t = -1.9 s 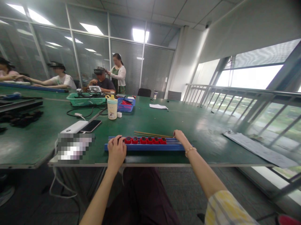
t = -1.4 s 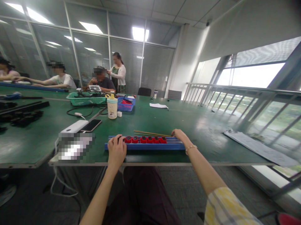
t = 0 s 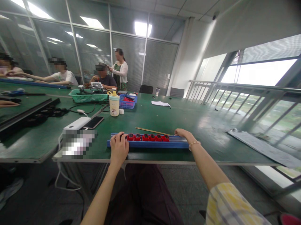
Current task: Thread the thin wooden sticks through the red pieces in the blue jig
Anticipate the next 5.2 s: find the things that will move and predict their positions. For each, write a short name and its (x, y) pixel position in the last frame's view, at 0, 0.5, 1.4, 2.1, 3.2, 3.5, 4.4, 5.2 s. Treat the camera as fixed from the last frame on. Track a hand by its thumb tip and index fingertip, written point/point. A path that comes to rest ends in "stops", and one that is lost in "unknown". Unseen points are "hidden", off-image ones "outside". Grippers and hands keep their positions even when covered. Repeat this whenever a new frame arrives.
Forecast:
thin wooden stick: (156, 132) (156, 131) (157, 132) (158, 130) (162, 125) (164, 120) (153, 135) (154, 135)
thin wooden stick: (156, 131) (156, 131) (156, 130) (158, 129) (164, 121) (166, 115) (158, 127) (159, 129)
thin wooden stick: (156, 132) (156, 131) (157, 132) (158, 130) (162, 125) (164, 120) (153, 134) (154, 134)
right hand: (176, 137)/(175, 137) (178, 137)/(176, 138) (177, 136)/(175, 137) (175, 133)/(173, 133) (180, 125)/(178, 127) (186, 129)/(183, 131) (179, 135)/(177, 139) (179, 135)/(176, 137)

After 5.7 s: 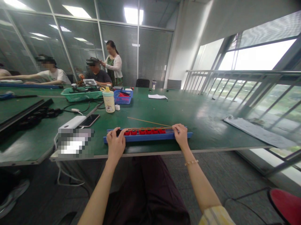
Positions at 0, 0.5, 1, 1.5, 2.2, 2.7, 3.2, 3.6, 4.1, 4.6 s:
right hand: (173, 127)/(172, 129) (177, 126)/(174, 127) (175, 126)/(173, 127) (175, 126)/(172, 127) (175, 126)/(173, 127) (176, 126)/(173, 127) (174, 126)/(171, 127) (173, 127)/(170, 127) (173, 126)/(171, 123) (181, 125)/(178, 125)

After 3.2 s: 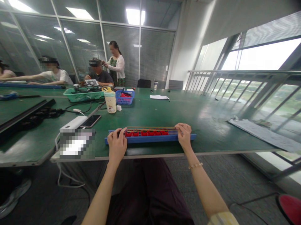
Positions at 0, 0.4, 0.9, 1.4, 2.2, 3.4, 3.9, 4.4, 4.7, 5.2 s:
right hand: (177, 128)/(174, 129) (176, 128)/(174, 129) (176, 128)/(174, 125) (185, 127)/(182, 126) (180, 127)/(178, 127) (182, 127)/(179, 127) (180, 127)/(177, 131) (181, 127)/(179, 133) (180, 127)/(178, 134) (181, 126)/(178, 129)

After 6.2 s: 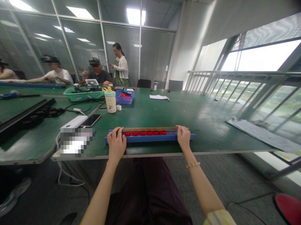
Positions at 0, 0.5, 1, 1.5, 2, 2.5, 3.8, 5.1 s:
thin wooden stick: (150, 128) (150, 127) (150, 127) (152, 127) (159, 124) (156, 127) (152, 127) (152, 126)
right hand: (180, 127)/(176, 127) (180, 127)/(176, 127) (179, 127)/(176, 125) (182, 127)/(179, 127) (186, 127)/(182, 128) (183, 127)/(179, 128) (176, 127)/(171, 128) (175, 129)/(172, 130)

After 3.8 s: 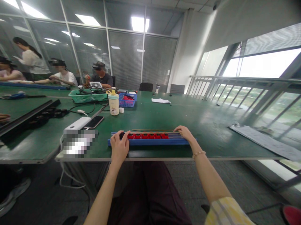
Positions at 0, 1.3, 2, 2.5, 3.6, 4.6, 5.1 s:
thin wooden stick: (152, 133) (153, 133) (153, 133) (153, 132) (153, 132) (155, 130) (157, 130)
right hand: (178, 131)/(174, 132) (177, 133)/(174, 134) (178, 133)/(174, 134) (183, 130)/(178, 129) (175, 132)/(176, 135) (180, 125)/(182, 131) (183, 123)/(185, 130)

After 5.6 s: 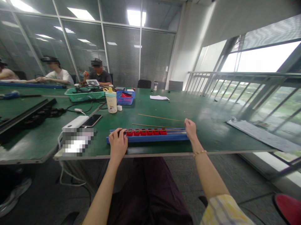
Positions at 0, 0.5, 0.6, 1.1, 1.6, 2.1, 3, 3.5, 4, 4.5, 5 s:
thin wooden stick: (162, 117) (160, 120) (158, 121) (155, 125) stops
right hand: (186, 118)/(186, 125) (180, 119)/(180, 125) (179, 120)/(179, 126) (174, 125)/(176, 127) (175, 127)/(172, 130) (176, 127)/(172, 129) (176, 128)/(171, 129) (180, 123)/(176, 122) (175, 122)/(176, 126) (172, 126)/(174, 130) (173, 126)/(174, 129)

